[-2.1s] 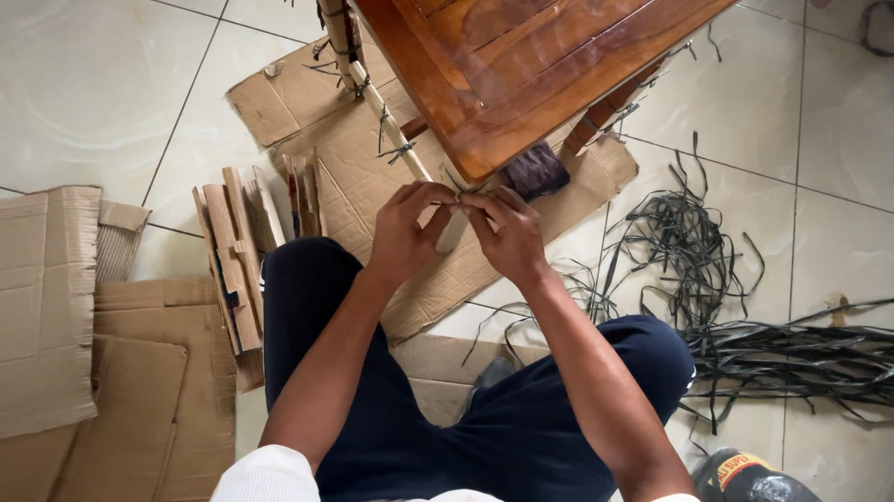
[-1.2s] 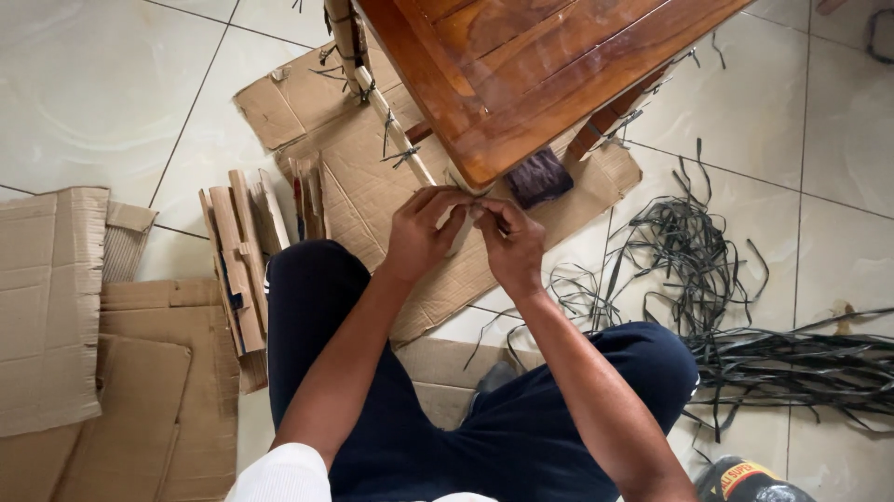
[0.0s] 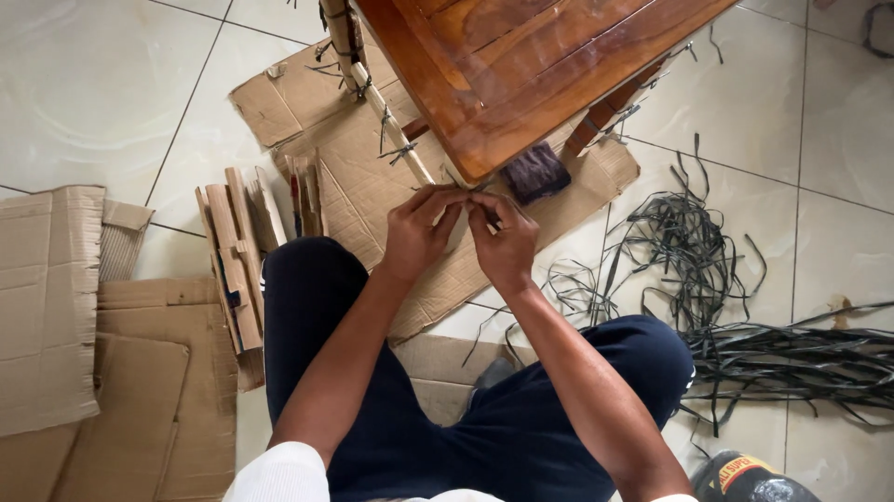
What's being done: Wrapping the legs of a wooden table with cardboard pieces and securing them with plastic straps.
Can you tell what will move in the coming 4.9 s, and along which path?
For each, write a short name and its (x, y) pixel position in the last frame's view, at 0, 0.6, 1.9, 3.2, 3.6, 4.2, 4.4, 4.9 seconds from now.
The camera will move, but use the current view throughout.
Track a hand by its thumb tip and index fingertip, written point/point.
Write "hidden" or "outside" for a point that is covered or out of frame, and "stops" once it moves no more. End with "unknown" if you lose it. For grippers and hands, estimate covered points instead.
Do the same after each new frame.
left hand: (459, 202)/(463, 192) (461, 204)/(460, 196) (455, 193)/(453, 195) (460, 217)/(458, 221) (473, 252)/(472, 257) (486, 320)/(482, 310) (490, 327)/(489, 315) (497, 333)/(498, 321)
right hand: (474, 206)/(474, 196) (469, 210)/(465, 200) (474, 225)/(472, 224) (469, 262)/(462, 259) (471, 294)/(478, 295) (507, 326)/(514, 322) (512, 331)/(524, 319) (510, 335)/(519, 315)

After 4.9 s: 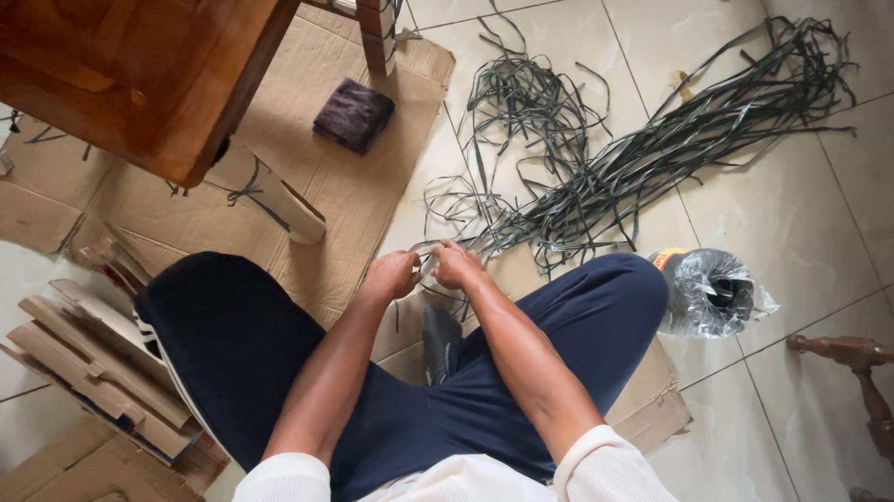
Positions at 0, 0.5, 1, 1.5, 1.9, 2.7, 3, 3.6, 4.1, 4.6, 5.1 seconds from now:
black plastic strap: (423, 255) (422, 254) (396, 236) (379, 226) (372, 213) (386, 159) (370, 193) (391, 170) (361, 177) (277, 175) (290, 193)
left hand: (420, 279)/(416, 267) (419, 269)/(414, 258) (399, 215)/(394, 221) (380, 214)/(383, 221) (332, 214)/(273, 207) (312, 168)/(268, 153) (310, 170)/(272, 154) (319, 189)/(283, 146) (230, 165)/(235, 153) (260, 187)/(264, 186) (283, 193)/(284, 188)
right hand: (432, 275)/(432, 250) (430, 260)/(432, 246) (396, 248)/(399, 246) (382, 231)/(381, 229) (371, 215)/(371, 215) (337, 126)/(338, 126) (313, 147)/(307, 131) (319, 139)/(303, 123) (301, 138)/(284, 133) (318, 156)/(317, 157) (311, 195)/(308, 196)

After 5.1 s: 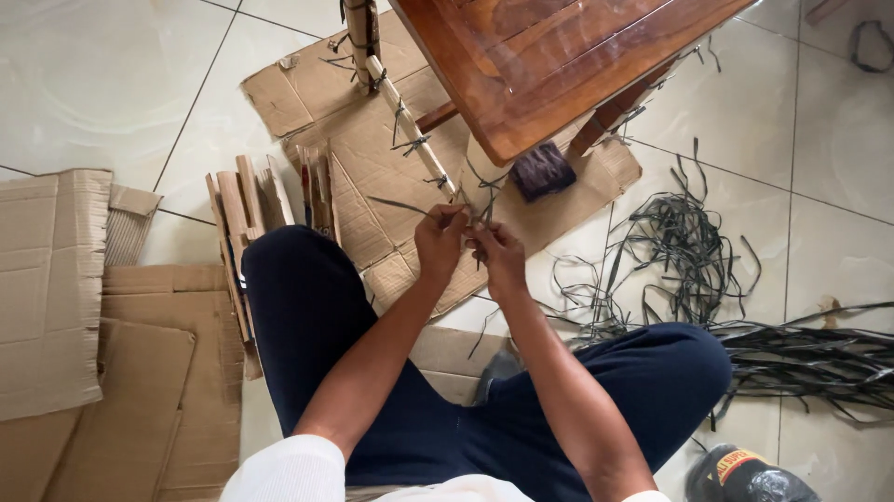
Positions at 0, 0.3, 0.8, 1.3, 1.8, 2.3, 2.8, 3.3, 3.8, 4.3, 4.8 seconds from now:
black plastic strap: (465, 216) (468, 218) (473, 216) (469, 208) (477, 211) (477, 214) (469, 206) (475, 208) (473, 210) (477, 204) (480, 196)
left hand: (462, 213)/(464, 210) (467, 215)/(468, 214) (469, 218)/(467, 216) (465, 221)/(462, 217) (458, 222)/(459, 220) (445, 245)/(449, 240) (437, 190)/(453, 198) (464, 205)/(468, 211) (466, 220)/(470, 210) (458, 212)/(458, 209) (455, 194)/(449, 194)
right hand: (479, 227)/(475, 226) (468, 233)/(463, 231) (477, 237)/(477, 238) (473, 209)/(472, 211) (483, 214)/(479, 219) (481, 218)/(479, 210) (476, 219)/(477, 214) (480, 211)/(485, 209) (479, 216)/(482, 211) (495, 206)/(499, 204) (505, 200)/(509, 199)

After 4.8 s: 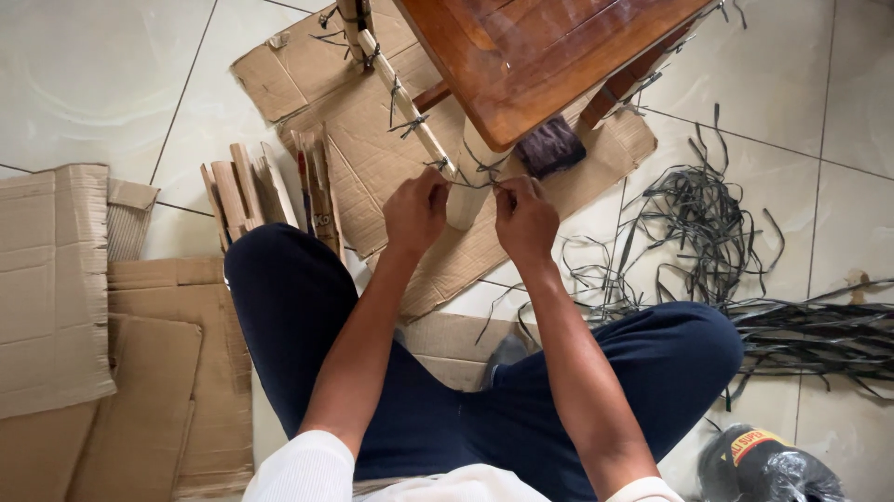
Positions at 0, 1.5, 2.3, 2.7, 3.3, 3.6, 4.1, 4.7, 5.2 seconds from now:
left hand: (448, 184)/(441, 185) (453, 185)/(455, 191) (463, 188)/(462, 192) (465, 186)/(465, 194) (456, 186)/(461, 191) (458, 189)/(461, 191) (458, 180)/(457, 184) (460, 171)/(463, 174) (467, 179)/(470, 179)
right hand: (500, 189)/(504, 188) (472, 201)/(470, 192) (468, 205)/(470, 198) (476, 200)/(483, 197) (471, 204)/(471, 195) (468, 206)/(466, 197) (473, 205)/(476, 201) (473, 206)/(475, 210) (472, 217)/(474, 217)

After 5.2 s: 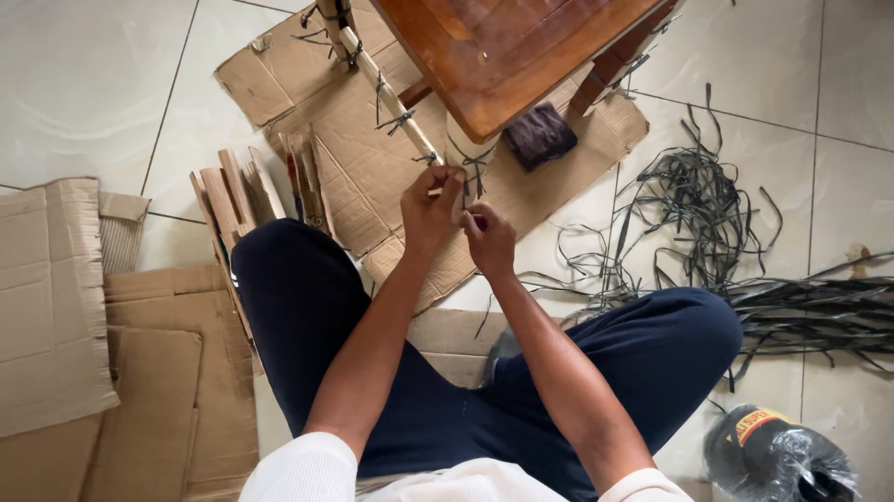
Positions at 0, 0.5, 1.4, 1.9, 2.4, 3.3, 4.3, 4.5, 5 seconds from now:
black plastic strap: hidden hidden (516, 271) (508, 253) (494, 239) (503, 231) (518, 173) (500, 176) (473, 178)
left hand: (457, 175)/(460, 175) (450, 188)/(456, 202) (513, 263)/(508, 262) (507, 252)/(507, 239) (491, 240)/(489, 237) (472, 196)/(428, 170) (462, 201)/(436, 159) (441, 191)/(437, 153) (438, 174)/(441, 163)
right hand: (465, 212)/(467, 213) (475, 231)/(480, 229) (530, 278)/(524, 271) (517, 262)/(509, 255) (499, 234)/(503, 235) (504, 227)/(506, 236) (532, 166)/(535, 158) (500, 170)/(499, 169) (492, 179)/(498, 173)

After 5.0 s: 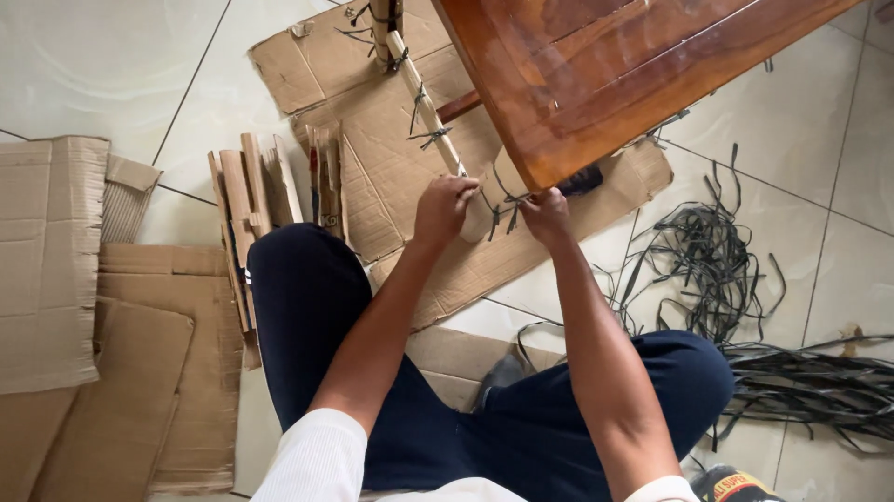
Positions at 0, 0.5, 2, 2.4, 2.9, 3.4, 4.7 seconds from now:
black plastic strap: (503, 199) (503, 221) (492, 231) stops
left hand: (473, 190)/(476, 180) (466, 212)/(461, 213) (488, 234)/(484, 235) (485, 245)/(488, 240) (486, 237)/(481, 235) (476, 220)/(487, 227) (483, 232)/(484, 224)
right hand: (519, 202)/(526, 198) (520, 216)/(517, 216) (503, 236)/(505, 234) (494, 233)/(493, 234) stops

